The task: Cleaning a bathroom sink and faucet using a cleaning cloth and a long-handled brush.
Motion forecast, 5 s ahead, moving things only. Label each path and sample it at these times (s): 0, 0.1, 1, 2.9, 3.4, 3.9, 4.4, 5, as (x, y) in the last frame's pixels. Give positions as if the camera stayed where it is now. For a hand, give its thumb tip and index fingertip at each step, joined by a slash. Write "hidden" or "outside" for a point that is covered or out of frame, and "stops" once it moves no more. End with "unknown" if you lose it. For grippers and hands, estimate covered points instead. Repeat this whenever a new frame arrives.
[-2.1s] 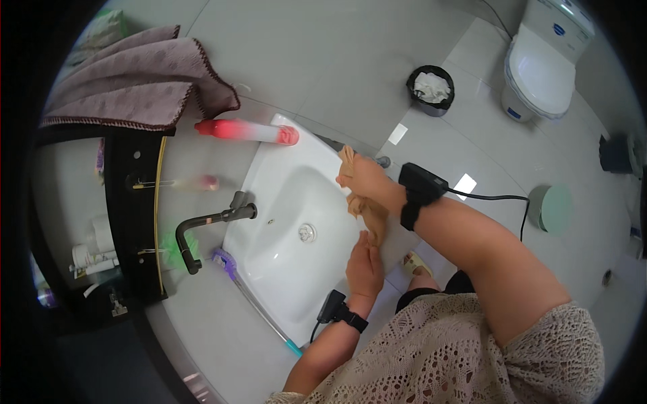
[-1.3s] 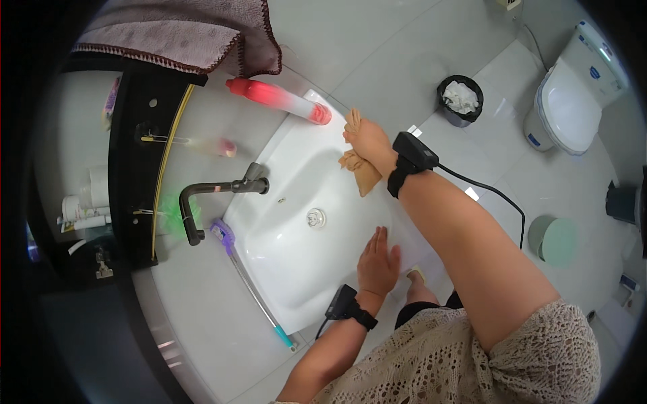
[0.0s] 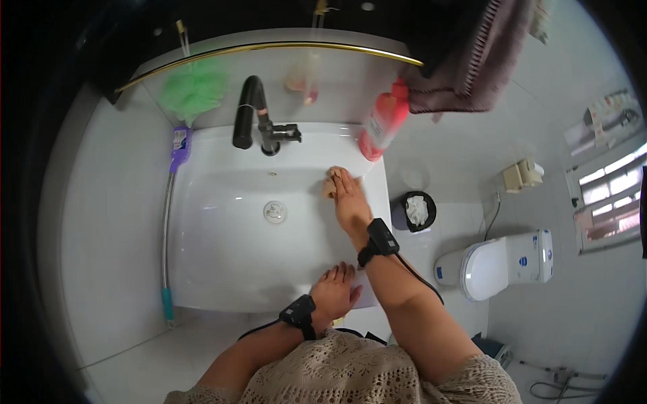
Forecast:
tan cleaning cloth: (333, 185) (323, 189) (319, 131) (317, 146) (321, 150) (267, 59) (261, 112) (328, 154)
right hand: (338, 193)/(337, 175) (332, 191)/(332, 173) (342, 92)/(369, 83) (316, 106)/(298, 89) (312, 131)/(303, 125) (271, 86)/(264, 64) (282, 117)/(262, 112) (333, 157)/(326, 138)

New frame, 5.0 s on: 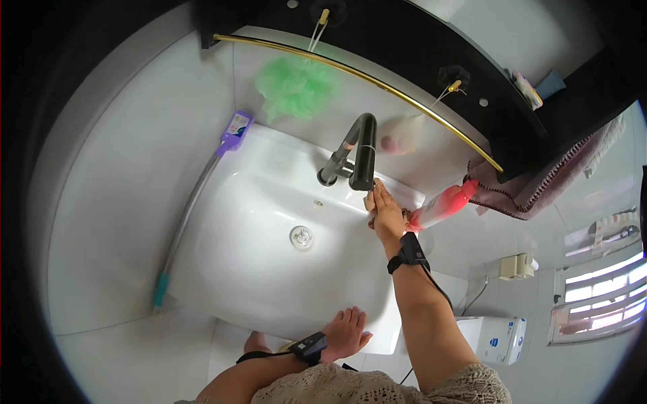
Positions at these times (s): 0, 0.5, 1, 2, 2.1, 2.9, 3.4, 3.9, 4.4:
tan cleaning cloth: (371, 202) (306, 211) (283, 162) (278, 195) (305, 244) (268, 316) (381, 296) (352, 229) (288, 303)
left hand: (370, 334)/(361, 314) (324, 319)/(322, 307) (269, 312)/(266, 305) (269, 310)/(264, 305) (268, 306)/(264, 303) (258, 299)/(254, 297) (266, 291)/(259, 289) (263, 296)/(257, 292) (263, 296)/(259, 292)
right hand: (374, 207)/(374, 187) (315, 206)/(316, 190) (298, 135)/(297, 136) (302, 177)/(292, 170) (330, 225)/(319, 216) (266, 336)/(272, 302) (372, 307)/(396, 293) (354, 245)/(365, 223) (299, 315)/(298, 309)

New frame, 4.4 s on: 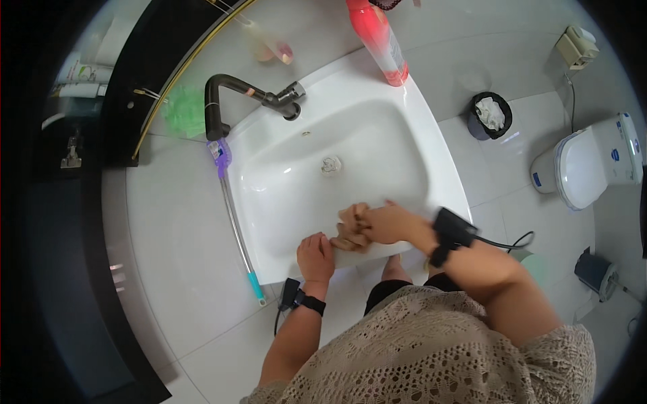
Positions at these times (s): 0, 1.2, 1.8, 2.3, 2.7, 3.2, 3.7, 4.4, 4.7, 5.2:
tan cleaning cloth: (353, 228) (344, 226) (409, 216) (441, 194) (434, 192) (413, 244) (396, 250) (358, 259) (340, 241) (349, 237)
left hand: (325, 238)/(323, 236) (316, 235)/(329, 227) (317, 213)/(331, 211) (455, 221)/(457, 188) (436, 203)/(443, 173) (401, 252)/(416, 232) (356, 244)/(349, 237) (309, 291)/(306, 277) (356, 246)/(348, 227) (341, 256)/(328, 227)
right hand: (366, 233)/(370, 227) (349, 244)/(353, 220) (452, 199)/(462, 180) (493, 251)/(500, 239) (485, 271)/(486, 264) (418, 268)/(422, 241) (454, 250)/(447, 231) (420, 284)/(414, 274) (369, 249)/(370, 229) (365, 245)/(352, 226)

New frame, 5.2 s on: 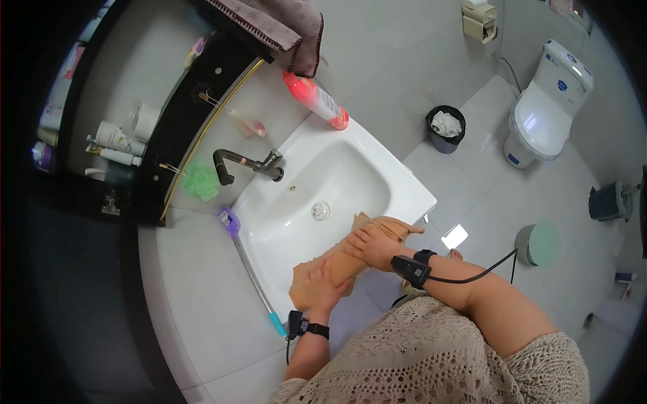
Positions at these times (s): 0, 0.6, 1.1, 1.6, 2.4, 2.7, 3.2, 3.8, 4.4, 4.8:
tan cleaning cloth: (347, 259) (358, 239) (389, 208) (354, 251) (349, 256) (397, 204) (381, 209) (336, 258) (362, 235) (359, 245)
left hand: (347, 279)/(328, 256) (371, 264)/(358, 239) (409, 236)/(391, 207) (343, 275)/(329, 255) (361, 257)/(346, 241) (413, 204)/(391, 188) (407, 228)/(387, 205) (311, 282)/(305, 274) (350, 241)/(350, 250) (366, 268)/(346, 245)
right hand: (362, 260)/(346, 247) (370, 257)/(358, 236) (400, 227)/(382, 201) (382, 268)/(356, 246) (412, 242)/(406, 230) (450, 229)/(446, 221) (398, 203)/(391, 189) (342, 258)/(345, 242) (374, 222)/(381, 214) (387, 245)/(380, 222)

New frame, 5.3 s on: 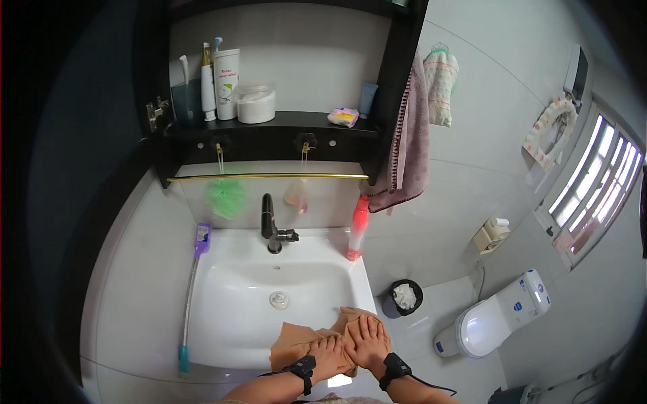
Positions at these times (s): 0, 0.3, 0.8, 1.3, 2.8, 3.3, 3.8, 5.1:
tan cleaning cloth: (329, 338) (335, 330) (337, 317) (298, 351) (248, 344) (273, 346) (237, 355) (190, 353)
long-handled purple brush: (189, 300) (189, 300) (189, 300) (189, 300) (189, 300) (203, 309) (206, 307) (180, 353)
left hand: (349, 365)/(339, 336) (364, 355)/(350, 333) (367, 331)/(347, 314) (287, 362)/(274, 344) (235, 329)/(230, 323) (231, 361)/(215, 354) (245, 360)/(240, 351) outside
right hand: (345, 345)/(350, 324) (355, 325)/(360, 305) (352, 304)/(360, 284) (315, 357)/(322, 338) (261, 365)/(259, 342) (291, 344)/(293, 342) (242, 348)/(232, 347) (182, 318)/(177, 301)

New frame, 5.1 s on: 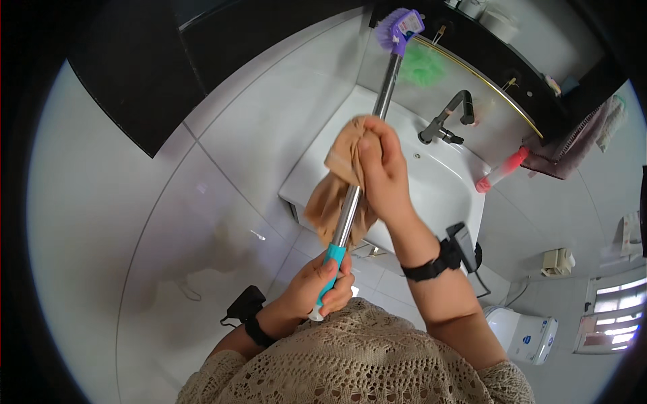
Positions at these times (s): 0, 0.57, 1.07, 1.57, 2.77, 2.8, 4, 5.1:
tan cleaning cloth: (339, 182) (327, 223) (415, 105) (334, 221) (473, 158) (475, 160) (523, 140) (401, 206)
long-handled purple brush: (361, 170) (366, 168) (407, 182) (371, 160) (432, 162) (433, 162) (443, 177) (439, 153)
left hand: (330, 256)/(348, 273) (334, 267)/(351, 281) (341, 300)/(353, 310) (322, 262)/(338, 277) (312, 270)/(318, 267) (312, 271)/(318, 267) (329, 280)/(322, 277) (350, 244)/(354, 275)
right hand: (364, 138)/(363, 121) (350, 198)/(358, 171) (441, 77)/(440, 64) (355, 211)/(347, 194) (504, 114)/(485, 118) (504, 116)/(486, 119) (499, 136)/(517, 109) (399, 206)/(412, 186)

